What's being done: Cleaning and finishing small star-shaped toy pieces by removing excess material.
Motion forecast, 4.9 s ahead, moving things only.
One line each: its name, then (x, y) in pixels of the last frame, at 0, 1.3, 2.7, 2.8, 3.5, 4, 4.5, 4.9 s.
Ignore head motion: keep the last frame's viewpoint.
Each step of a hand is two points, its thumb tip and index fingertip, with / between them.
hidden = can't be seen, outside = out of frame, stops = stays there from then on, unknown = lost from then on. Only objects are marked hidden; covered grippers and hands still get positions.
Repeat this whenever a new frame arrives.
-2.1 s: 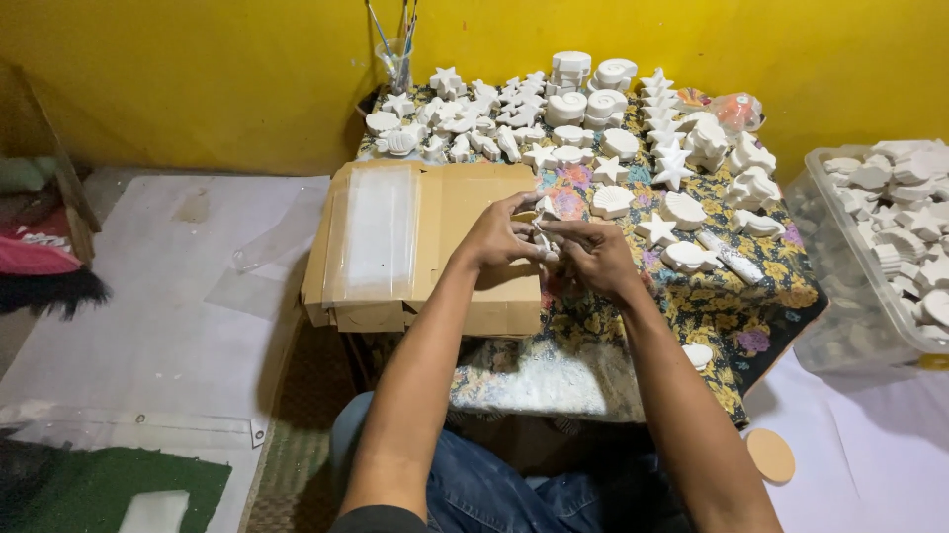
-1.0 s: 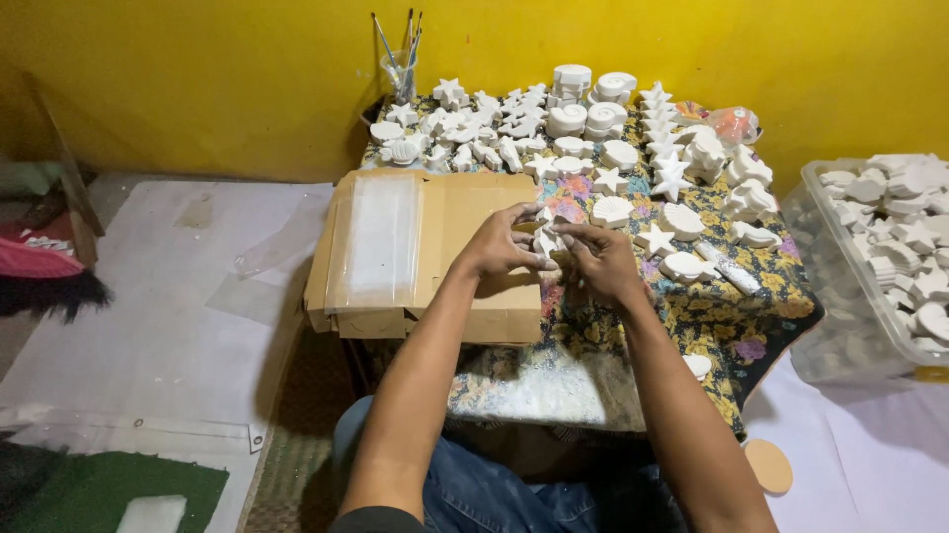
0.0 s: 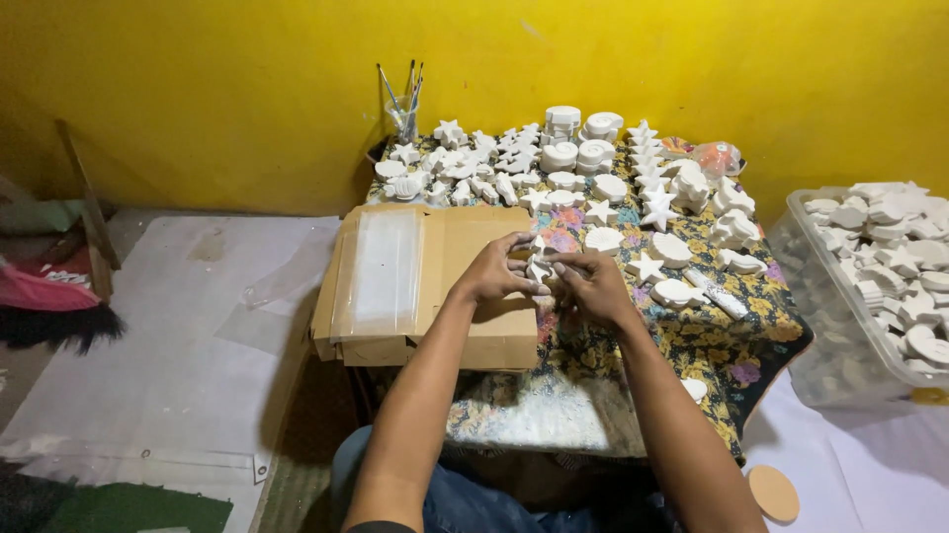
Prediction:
right hand: (557, 270)/(546, 258) (558, 273)/(547, 264) (557, 276)/(548, 268) (558, 269)/(547, 262) (550, 272)/(542, 262) (552, 273)/(541, 264) (550, 274)/(539, 266) (560, 283)/(548, 276)

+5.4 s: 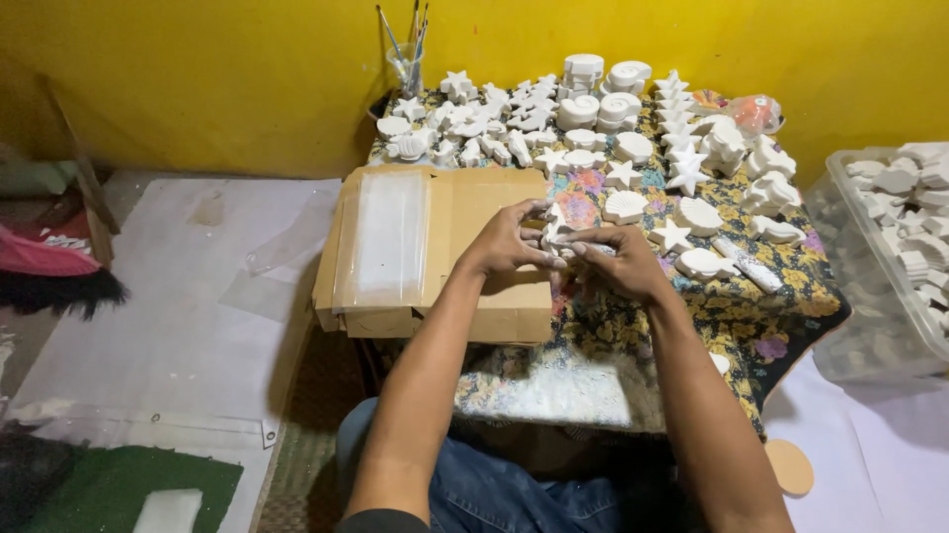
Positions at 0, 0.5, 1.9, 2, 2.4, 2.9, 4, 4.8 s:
rolled grey sandpaper: (592, 249) (597, 244) (590, 245) (584, 232) (576, 226) (587, 224) (581, 224) (579, 226)
right hand: (578, 247)/(567, 240) (579, 248)/(570, 237) (579, 246)/(565, 233) (580, 239)/(568, 222) (585, 224)/(570, 246) (579, 230)/(577, 214) (573, 231)/(580, 209) (578, 231)/(579, 222)

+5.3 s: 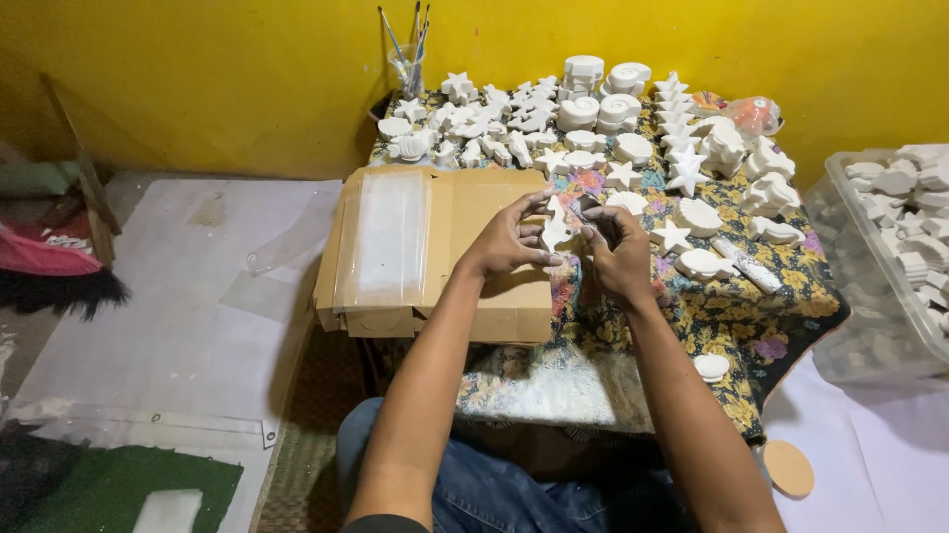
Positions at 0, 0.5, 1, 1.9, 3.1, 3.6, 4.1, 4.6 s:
small white plaster figure: (555, 227) (546, 220) (544, 223) (543, 217) (538, 214) stops
rolled grey sandpaper: (586, 222) (590, 227) (594, 224) (596, 217) (604, 198) (613, 201) (617, 208) (592, 218)
left hand: (553, 266)/(549, 195) (559, 236)/(548, 183) (544, 193)/(557, 197) (560, 246)/(538, 188) (547, 234)/(527, 187) (545, 231)/(527, 188) stops
right hand: (582, 229)/(586, 218) (577, 240)/(584, 219) (584, 233)/(589, 216) (591, 223)/(594, 197) (612, 206)/(620, 192) (620, 205)/(637, 182) (627, 201)/(627, 189) (581, 214)/(586, 202)

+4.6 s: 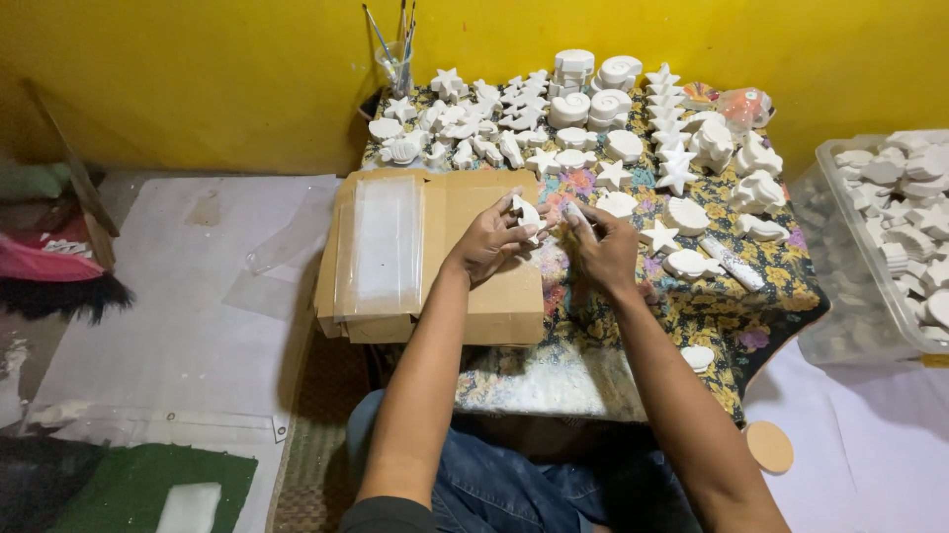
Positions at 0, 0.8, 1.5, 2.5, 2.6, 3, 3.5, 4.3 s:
left hand: (537, 234)/(522, 190) (535, 235)/(523, 195) (532, 229)/(525, 196) (536, 224)/(531, 191) (536, 223)/(531, 190) (535, 223)/(531, 189) (533, 222)/(531, 190) (528, 215)/(531, 191)
right hand: (569, 218)/(573, 206) (573, 211)/(569, 221) (570, 223)/(576, 217) (590, 209)/(586, 218) (594, 204)/(592, 211) (578, 214)/(589, 200) (595, 206)/(584, 226) (602, 212)/(590, 234)

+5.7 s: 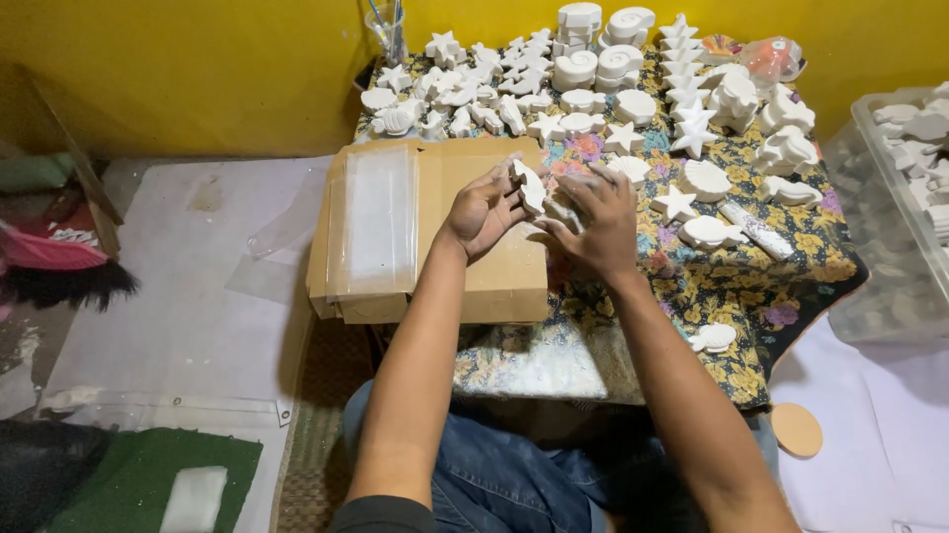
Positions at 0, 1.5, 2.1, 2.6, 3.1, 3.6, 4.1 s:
small white plaster figure: (529, 187) (545, 182) (549, 186) (543, 186) (542, 185) stops
rolled grey sandpaper: (560, 212) (566, 207) (573, 211) (575, 210) (574, 209) (586, 205) (582, 201)
left hand: (509, 174)/(520, 150) (521, 176)/(530, 167) (553, 179)/(541, 174) (568, 195)/(534, 176) (562, 191)/(536, 177) (554, 172)/(531, 173) (560, 176)/(544, 161)
right hand: (544, 222)/(561, 181) (553, 201)/(567, 204) (560, 203)/(565, 193) (563, 206)/(563, 193) (564, 208)/(568, 200) (560, 198)/(573, 184) (563, 196)/(570, 200)

